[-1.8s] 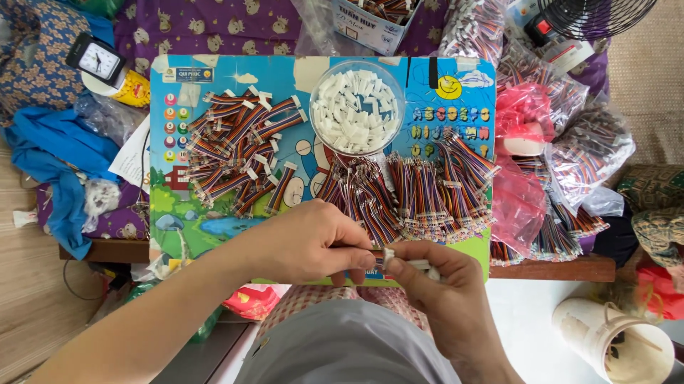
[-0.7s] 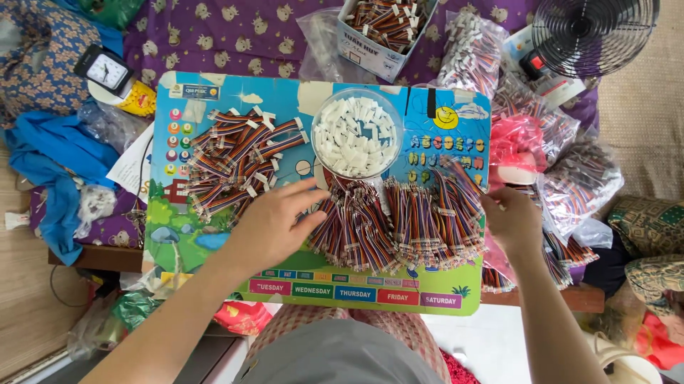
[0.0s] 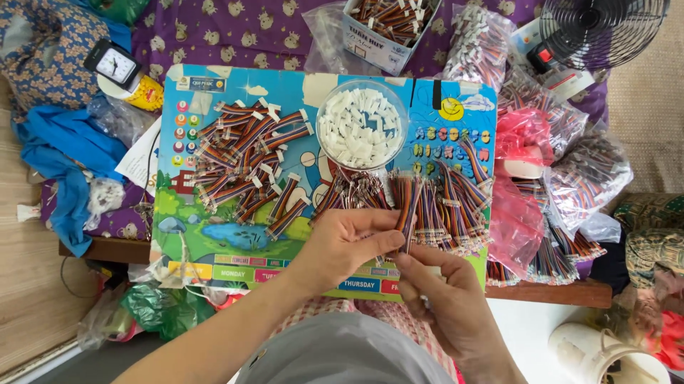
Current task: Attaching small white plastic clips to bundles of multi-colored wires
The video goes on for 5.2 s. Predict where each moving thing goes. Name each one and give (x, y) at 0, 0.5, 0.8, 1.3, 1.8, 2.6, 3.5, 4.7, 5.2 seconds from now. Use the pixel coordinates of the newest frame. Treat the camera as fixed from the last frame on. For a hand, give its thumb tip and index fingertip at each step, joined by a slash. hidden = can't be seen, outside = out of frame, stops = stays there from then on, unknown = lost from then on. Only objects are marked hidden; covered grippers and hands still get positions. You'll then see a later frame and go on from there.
multi-colored ribbon wire: (407, 217) (375, 255) (379, 287) (369, 279) (373, 266) (353, 279) (357, 276) (362, 262) (367, 260)
handful of small white plastic clips: (425, 302) hidden hidden hidden (417, 276) (427, 277) (421, 279) (410, 277) (411, 271)
left hand: (401, 240)/(414, 226) (393, 233)/(408, 239) (408, 274)/(408, 291) (402, 259)/(407, 270) (382, 271)/(385, 287) (374, 280)/(364, 297) (366, 281)/(354, 294) (362, 266)/(342, 289) (371, 262)/(359, 283)
right hand: (399, 258)/(394, 269) (410, 279)/(399, 273) (414, 251)/(397, 247) (408, 240)/(393, 241) (407, 237)/(392, 241) (395, 285)/(387, 267) (383, 282)/(378, 265) (373, 270)/(373, 262) (375, 269)/(375, 257)

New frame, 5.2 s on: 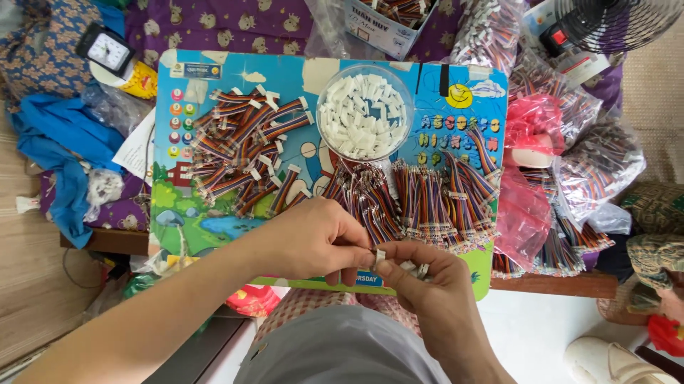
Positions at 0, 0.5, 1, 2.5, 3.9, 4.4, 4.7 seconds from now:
multi-colored ribbon wire: (369, 257) (368, 255) (343, 210) (301, 176) stops
multi-colored ribbon wire: hidden hidden hidden (370, 238) (380, 257) (372, 269) (374, 270)
handful of small white plastic clips: (415, 269) (415, 271) hidden hidden (438, 283) (432, 269) (442, 268)
left hand: (373, 261)/(360, 282) (372, 255)/(333, 264) (348, 219)/(340, 236) (398, 218)/(412, 221) (383, 260)/(386, 278) (384, 276)/(380, 294) (383, 278)/(389, 286)
right hand: (377, 266)/(377, 253) (378, 263)/(377, 256) (404, 238)/(400, 235) (428, 246)/(413, 234) (405, 258)/(388, 236) (398, 268)/(388, 251) (402, 276)/(400, 247)

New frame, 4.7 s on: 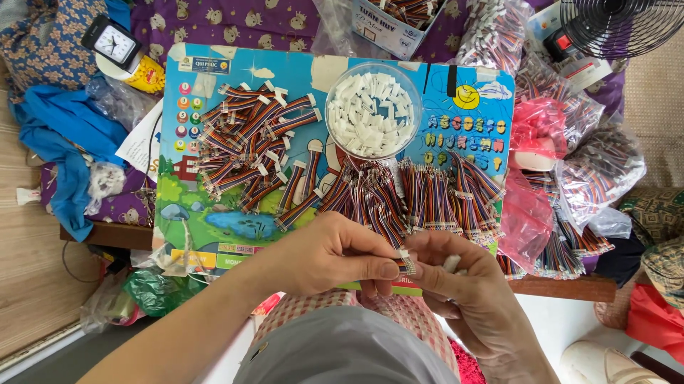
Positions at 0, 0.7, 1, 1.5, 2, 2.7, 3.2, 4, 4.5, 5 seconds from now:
multi-colored ribbon wire: (385, 266) (380, 273) (382, 273) (382, 271) (383, 263) (383, 256) (379, 260) (392, 247) (316, 186) hidden
handful of small white plastic clips: (451, 266) (455, 274) (456, 276) (457, 277) (444, 281) (442, 275) (434, 283) (445, 263) (445, 267) (446, 270)
left hand: (396, 272)/(401, 281) (393, 280)/(383, 292) (393, 278)/(387, 290) (393, 280)/(382, 289) (389, 275)/(372, 287) (391, 269)/(375, 292) (383, 267)/(360, 291) (394, 241)/(383, 246) (325, 185)/(323, 187) (352, 198)/(351, 187)
right hand: (411, 272)/(409, 244) (414, 281)/(403, 259) (411, 281)/(406, 261) (410, 279)/(405, 262) (398, 269)/(398, 258) (402, 264)/(401, 251) (390, 270)/(389, 263) (410, 249)/(408, 236) (474, 211)/(466, 210) (498, 192)/(500, 200)

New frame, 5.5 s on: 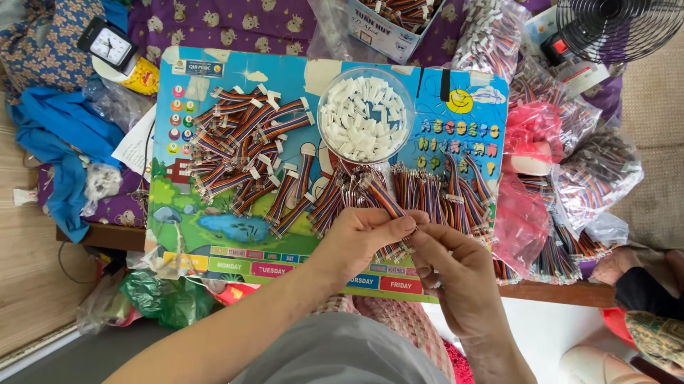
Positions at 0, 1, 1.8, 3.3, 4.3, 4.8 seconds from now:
multi-colored ribbon wire: (387, 203) (386, 253) (371, 258) (374, 260) (367, 260) (258, 186)
handful of small white plastic clips: (436, 281) (433, 261) (417, 284) (430, 271) (416, 276) hidden
left hand: (414, 224)/(425, 225) (398, 253)/(403, 269) (380, 260)/(383, 272) (380, 272)/(368, 286) (370, 264)/(345, 289) (297, 196)/(297, 171)
right hand: (416, 239)/(409, 240) (441, 222)/(418, 210) (397, 249)/(393, 237) (392, 270)/(393, 256) (377, 266)/(379, 257) (424, 233)/(419, 246)

